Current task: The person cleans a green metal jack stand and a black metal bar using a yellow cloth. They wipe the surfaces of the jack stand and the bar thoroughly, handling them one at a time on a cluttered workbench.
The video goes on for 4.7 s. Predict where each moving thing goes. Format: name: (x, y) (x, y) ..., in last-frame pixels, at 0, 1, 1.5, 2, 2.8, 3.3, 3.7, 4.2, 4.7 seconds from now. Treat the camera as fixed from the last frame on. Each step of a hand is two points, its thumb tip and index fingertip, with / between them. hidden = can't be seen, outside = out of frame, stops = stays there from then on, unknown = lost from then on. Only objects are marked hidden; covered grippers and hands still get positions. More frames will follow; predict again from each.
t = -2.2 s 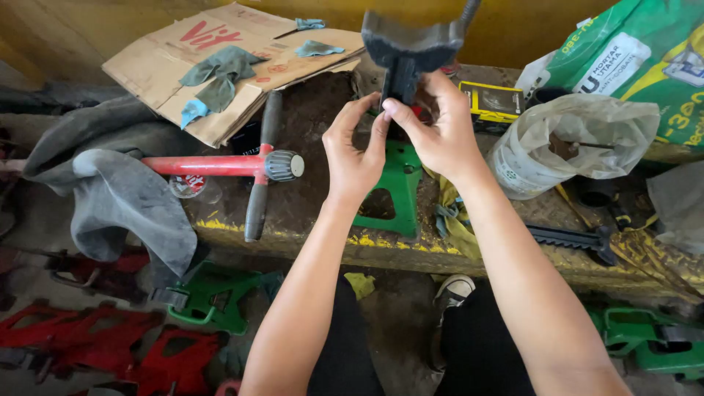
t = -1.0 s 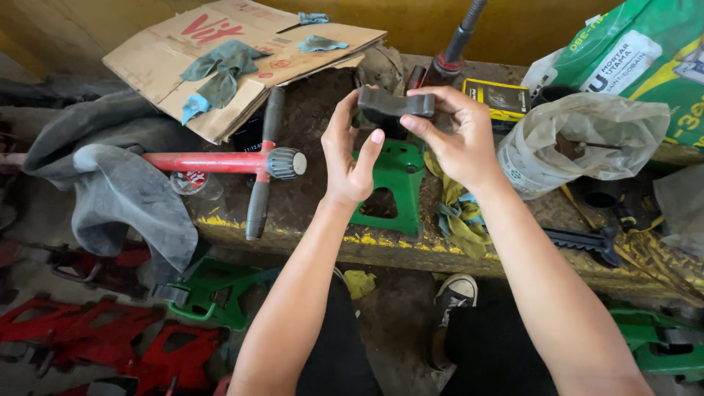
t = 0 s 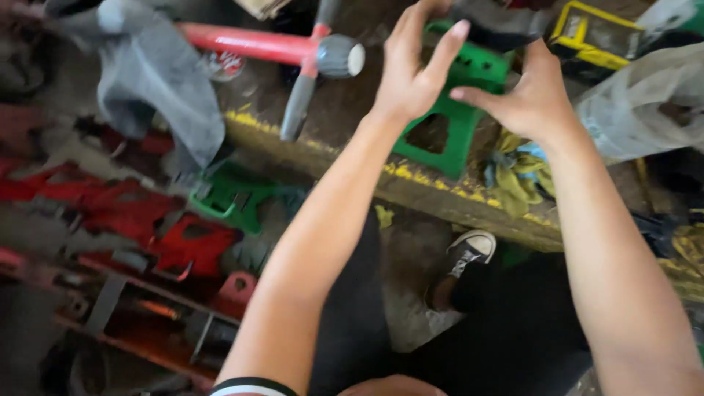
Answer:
green jack stand with black ratchet bar: (462, 88) (499, 155) (324, 322) (289, 224) (322, 189) (329, 195) (323, 192) (318, 207) (318, 207)
green jack stand with gray saddle: hidden (297, 284) (297, 284) (297, 284) (297, 284) (297, 284) (297, 284) (296, 278) (300, 270)
left hand: (460, 27)/(448, 4) (415, 330)/(411, 306) (391, 303)/(340, 243) (294, 250)/(293, 214) (295, 228)/(303, 208) (307, 230)/(313, 206) (305, 236)/(297, 214) (284, 303)/(269, 285) (287, 285)/(280, 270)
right hand: (458, 94)/(497, 25) (547, 145)/(556, 118) (405, 306)/(412, 260) (290, 248)/(292, 216) (312, 224)/(308, 197) (313, 226)/(316, 198) (312, 220)/(324, 196) (303, 239)/(325, 236) (278, 272)/(284, 274)

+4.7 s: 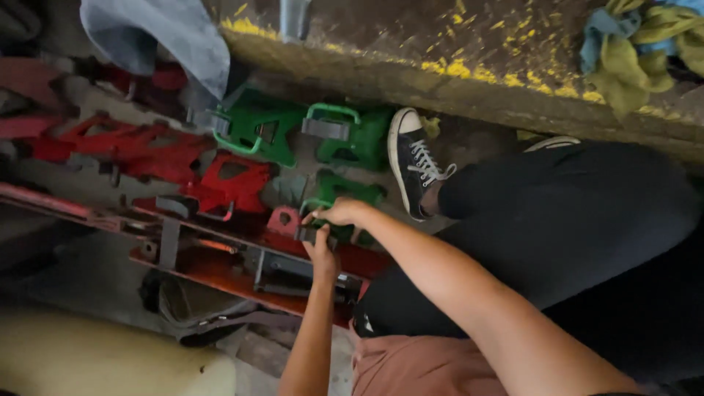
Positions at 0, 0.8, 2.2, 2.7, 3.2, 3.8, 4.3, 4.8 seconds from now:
green jack stand with gray saddle: (336, 209) (337, 206) (390, 260) outside outside outside outside outside
left hand: (324, 227)/(315, 213) (353, 214)/(324, 204) (383, 265)/(396, 248) unknown
right hand: (313, 215)/(319, 216) (324, 202)/(343, 204) (490, 377)/(505, 333) outside outside outside outside outside

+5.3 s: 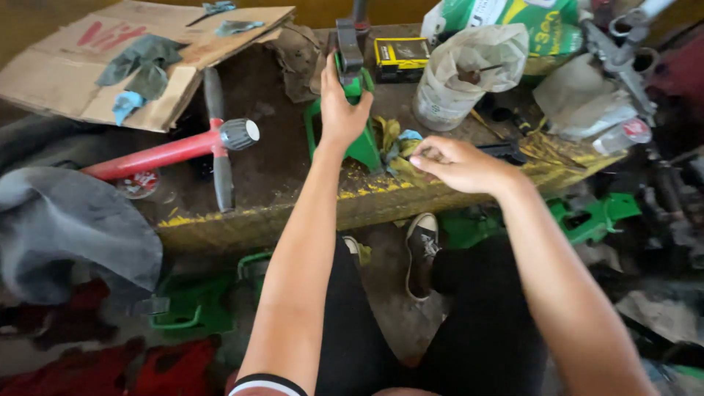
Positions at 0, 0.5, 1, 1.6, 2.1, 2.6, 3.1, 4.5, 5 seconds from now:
green jack stand with gray saddle: (352, 110) (348, 108) (364, 98) (360, 107) (359, 109) (358, 111) (357, 102) (355, 36) (355, 36)
yellow and blue cloth bunch: (401, 148) (401, 146) (404, 150) (436, 176) (362, 83) (324, 97) (313, 116) (426, 74) (417, 76)
left hand: (366, 93)/(331, 51) (364, 93)/(327, 50) (378, 82)/(346, 47) (363, 85)/(338, 56) (382, 96)/(364, 71) (329, 92)/(332, 89) (336, 121)/(328, 118) (433, 80)/(426, 50) (416, 46)/(402, 8)
right hand: (413, 160)/(413, 159) (398, 155)/(407, 118) (409, 147)/(404, 139) (441, 164)/(442, 164) (379, 92)/(379, 79) (384, 62)/(385, 58) (364, 77)/(368, 70) (411, 59)/(380, 59) (433, 56)/(422, 43)

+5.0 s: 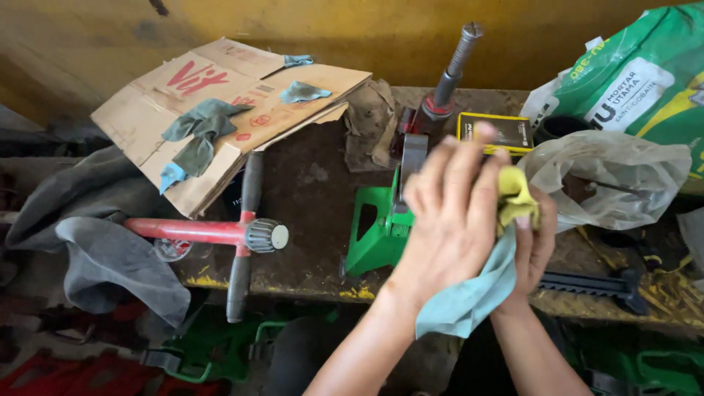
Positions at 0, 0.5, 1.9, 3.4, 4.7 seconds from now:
green jack stand with gray saddle: (387, 215) (387, 215) (406, 217) (401, 225) (407, 220)
yellow and blue cloth bunch: (500, 236) (454, 173) (437, 170) (442, 202) (444, 174)
left hand: (505, 218)/(493, 165) (415, 159)/(391, 125) (403, 163)/(413, 170) (405, 163)/(417, 168) (409, 170)/(417, 159)
right hand: (531, 224)/(519, 185) (455, 180)/(460, 158) (435, 180)/(426, 177) (428, 226)/(428, 203) (450, 188)/(408, 175)

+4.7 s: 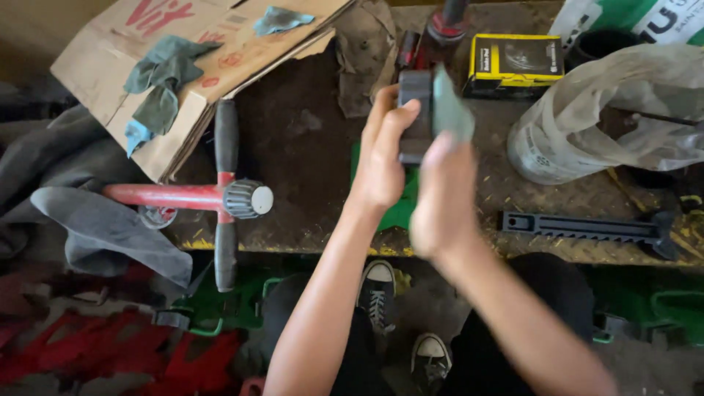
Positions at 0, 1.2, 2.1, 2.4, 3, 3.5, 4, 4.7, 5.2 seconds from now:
green jack stand with gray saddle: (405, 171) (434, 170) (426, 152) (424, 151) (420, 160) (410, 170) (410, 172) (411, 168) (397, 181)
yellow and blue cloth bunch: (451, 110) (455, 140) (428, 217) (449, 167) (441, 167) (414, 113) (385, 81) (399, 65) (409, 104)
left hand: (409, 107)/(419, 93) (413, 110)/(414, 75) (408, 106)/(407, 78) (411, 103)/(410, 78) (405, 108)/(405, 78) (396, 103)/(413, 87) (401, 103)/(392, 69) (361, 93)/(414, 81) (364, 94)/(413, 89)
right hand: (459, 127)/(408, 114) (439, 143)/(435, 133) (426, 225)/(432, 203) (431, 175)/(448, 146) (433, 169)/(429, 169) (446, 149)/(436, 121) (441, 74)/(419, 69) (428, 36)/(402, 76) (422, 123)/(406, 109)

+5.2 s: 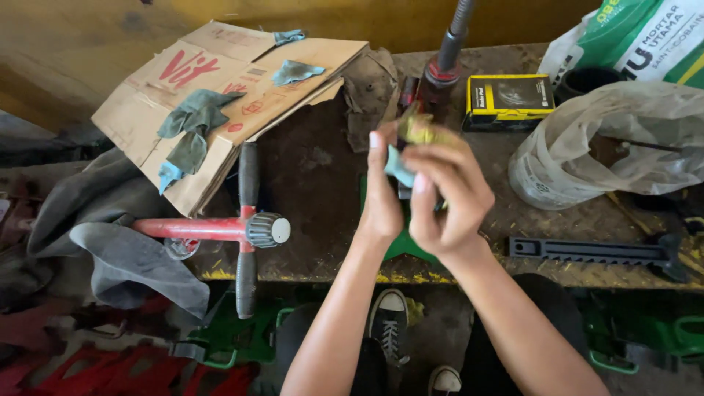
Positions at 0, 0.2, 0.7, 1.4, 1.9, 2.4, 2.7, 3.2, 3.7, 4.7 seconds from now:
green jack stand with gray saddle: (405, 215) (407, 213) (405, 220) (417, 214) (407, 196) (412, 206) (414, 208) (410, 208) (410, 212) (413, 206)
yellow and blue cloth bunch: (409, 148) (397, 170) (409, 184) (456, 171) (467, 203) (385, 132) (394, 140) (380, 157) (383, 170) (379, 176)
left hand: (371, 137)/(416, 130) (385, 139)/(411, 131) (388, 137)/(420, 141) (386, 134)/(406, 127) (458, 187)/(464, 161) (383, 136)/(387, 126) (394, 146)/(396, 132) (383, 152)/(391, 151) (379, 173)/(392, 162) (388, 199)/(373, 162)
right hand: (422, 165)/(408, 152) (408, 161)/(402, 155) (452, 153)/(431, 168) (487, 143)/(503, 141) (555, 218)/(477, 159) (428, 133)/(403, 137) (434, 131)/(394, 148) (441, 131)/(398, 148) (436, 130)/(405, 142) (437, 128)/(405, 135)

